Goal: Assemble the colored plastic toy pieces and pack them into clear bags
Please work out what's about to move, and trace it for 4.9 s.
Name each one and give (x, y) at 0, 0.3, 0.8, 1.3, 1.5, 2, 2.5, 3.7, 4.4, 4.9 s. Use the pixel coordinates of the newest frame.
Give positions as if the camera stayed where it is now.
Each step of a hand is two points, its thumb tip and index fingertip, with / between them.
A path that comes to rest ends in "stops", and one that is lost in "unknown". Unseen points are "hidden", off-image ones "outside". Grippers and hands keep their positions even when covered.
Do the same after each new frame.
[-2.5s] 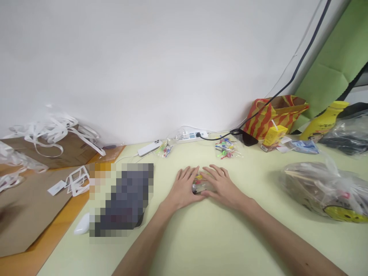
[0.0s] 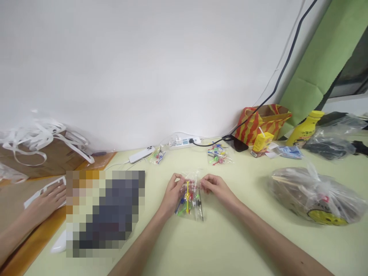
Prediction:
clear bag of colored spinner arrows: (190, 198) (190, 198) (189, 203) (187, 205) (188, 206) (190, 203) (214, 159) stops
clear plastic bag: (158, 156) (158, 156) (158, 156) (158, 156) (158, 156) (158, 156) (158, 156) (175, 186) (187, 197) (187, 201)
left hand: (187, 178)/(183, 182) (186, 177)/(182, 181) (187, 178)/(183, 180) (182, 178)/(183, 181) (185, 179)/(184, 182) (182, 178)/(180, 176) (170, 173)/(171, 174) (181, 196)/(174, 179) (189, 214)/(187, 180) (183, 212)/(188, 191)
right hand: (199, 182)/(201, 187) (197, 184)/(202, 188) (201, 178)/(204, 182) (204, 182)/(200, 185) (202, 182)/(199, 183) (200, 179)/(201, 187) (227, 162)/(233, 158) (198, 191)/(193, 182) (200, 187)/(197, 182) (206, 178)/(204, 174)

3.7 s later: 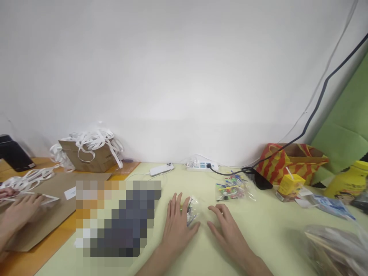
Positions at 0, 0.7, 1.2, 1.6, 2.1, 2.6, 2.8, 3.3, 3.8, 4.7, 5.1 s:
clear plastic bag: (190, 210) (201, 226) (202, 231) (211, 245) (205, 245) (208, 244) (213, 247) (172, 217) (198, 207) (194, 194) (193, 193)
yellow plastic arrow: hidden hidden hidden hidden (196, 230) (204, 229) (224, 240) (225, 229) (226, 229) (224, 223) (224, 222)
blue plastic arrow: hidden hidden hidden hidden (194, 253) (196, 252) (217, 270) (214, 262) stops
red plastic arrow: hidden hidden hidden hidden hidden (193, 240) (214, 253) (213, 247) stops
green plastic arrow spinner: hidden hidden (190, 228) (198, 235) (197, 236) (201, 235) (219, 243) (225, 242) stops
black plastic arrow spinner: hidden (199, 222) (200, 230) (210, 240) (209, 242) (210, 243) (230, 253) stops
left hand: (195, 223)/(190, 202) (201, 247)/(204, 206) (196, 243)/(203, 220) (204, 266)/(214, 222) (186, 258)/(195, 224) (183, 252)/(204, 219) (182, 254)/(207, 221) (156, 224)/(170, 195) (191, 212)/(191, 191) (201, 202)/(191, 188) (202, 200)/(193, 185)
right hand: (214, 222)/(210, 211) (217, 219)/(214, 212) (224, 210)/(222, 205) (226, 208)/(225, 205) (227, 206)/(226, 204) (228, 206)/(226, 205) (227, 206)/(226, 205) (227, 207)/(224, 207) (230, 223)/(229, 223) (228, 226)/(231, 229) (228, 225)/(230, 228)

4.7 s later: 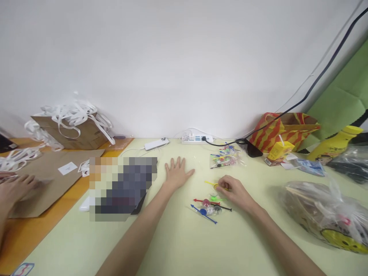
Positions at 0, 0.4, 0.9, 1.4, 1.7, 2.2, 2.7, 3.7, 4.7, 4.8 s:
yellow plastic arrow: (214, 185) (214, 184) (217, 182) (209, 192) (206, 196) (205, 195) (205, 188) (206, 191) (208, 196) (208, 195)
yellow spinner hub with clear base: hidden hidden (216, 182) (207, 192) (208, 191) (208, 189) (207, 192) (205, 191) (206, 197) (206, 197)
left hand: (194, 170)/(185, 159) (195, 168)/(186, 157) (195, 181)/(198, 172) (206, 194)/(209, 190) (204, 193)/(209, 190) (202, 191)/(208, 188) (204, 194)/(210, 189) (206, 196)/(206, 187) (206, 197)/(206, 196) (207, 198)/(206, 196)
right hand: (218, 187)/(220, 189) (217, 186)/(219, 188) (219, 182)/(215, 183) (212, 190)/(208, 192) (209, 197)/(206, 192) (212, 196)/(207, 189) (212, 198)/(207, 187) (209, 201)/(205, 194) (210, 201)/(215, 211) (210, 201)/(215, 211)

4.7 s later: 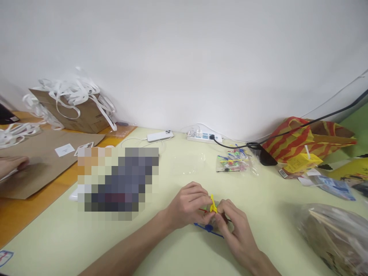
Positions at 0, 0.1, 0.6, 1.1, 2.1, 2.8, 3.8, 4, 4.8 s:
yellow plastic arrow: (214, 206) (214, 206) (232, 200) (189, 206) (181, 201) (182, 201) hidden hidden hidden
blue plastic arrow: (209, 228) (209, 228) (209, 228) (209, 228) (209, 228) (211, 223) (228, 203) (232, 206) (214, 206)
green plastic arrow spinner: (218, 211) (218, 211) (218, 211) (218, 211) (218, 211) (221, 208) (234, 189) stops
yellow spinner hub with clear base: (212, 209) (212, 209) (189, 180) (181, 201) (177, 202) (179, 202) hidden hidden hidden
left hand: (212, 209)/(213, 207) (213, 210)/(213, 208) (188, 181)/(189, 179) (180, 203)/(183, 201) (179, 209)/(181, 199) (183, 214)/(187, 203) (205, 200)/(211, 196) (212, 208)/(220, 204) (211, 209)/(214, 202)
right hand: (217, 214)/(221, 227) (216, 214)/(221, 227) (231, 208)/(234, 223) (194, 215)/(197, 228) (211, 192)/(213, 205) (207, 232)/(207, 222) (224, 201)/(228, 208) (226, 195)/(227, 202) (216, 206)/(213, 209)

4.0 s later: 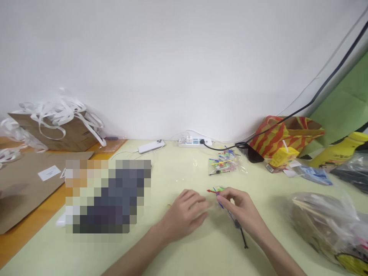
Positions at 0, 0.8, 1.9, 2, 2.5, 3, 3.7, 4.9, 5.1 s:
blue plastic arrow: (223, 205) (206, 208) (206, 207) (206, 208) (205, 208) (206, 209) (227, 193) (196, 217) (192, 215)
blue spinner hub with clear base: hidden (203, 208) (203, 205) (203, 206) (204, 211) (205, 209) (190, 196) hidden hidden
left hand: (206, 211)/(213, 205) (204, 212)/(206, 204) (203, 214)/(206, 202) (203, 213)/(207, 203) (203, 213)/(208, 210) (207, 218)/(208, 207) (191, 200)/(193, 197) (199, 216)/(200, 218) (195, 214)/(195, 218)
right hand: (218, 196)/(220, 203) (208, 208)/(207, 211) (207, 212)/(211, 225) (207, 212)/(211, 226) (209, 212)/(206, 217) (209, 212)/(211, 221) (224, 196)/(226, 204) (222, 198)/(219, 194) (223, 199)/(219, 197)

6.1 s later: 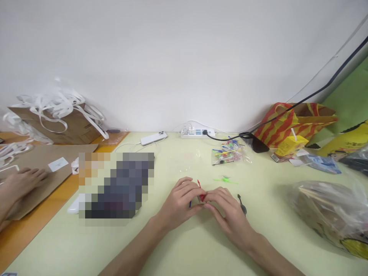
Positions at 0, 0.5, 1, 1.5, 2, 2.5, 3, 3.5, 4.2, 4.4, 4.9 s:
red plastic arrow: (202, 195) (203, 195) (204, 196) (206, 198) (213, 196) (205, 208) (205, 208) (205, 208) (205, 208) (205, 208) hidden
green plastic arrow spinner: (225, 180) (225, 180) (225, 180) (225, 180) (225, 180) (225, 180) (226, 182) (227, 176) (226, 178) (221, 180) (207, 203)
left hand: (206, 203)/(207, 197) (203, 200)/(205, 195) (203, 198)/(203, 198) (204, 200)/(204, 201) (202, 200)/(201, 197) (204, 204)/(205, 195) (203, 204)/(203, 206) (202, 203)/(203, 205) (201, 203)/(204, 203) (203, 202)/(207, 196) (207, 205)/(213, 198)
right hand: (209, 204)/(204, 205) (205, 202)/(204, 206) (212, 203)/(212, 211) (214, 204)/(214, 212) (217, 198)/(219, 208) (221, 186)/(222, 195) (232, 182)/(226, 181) (231, 179)/(227, 177) (228, 180)/(224, 179) (225, 183)/(223, 181) (209, 200)/(207, 211)

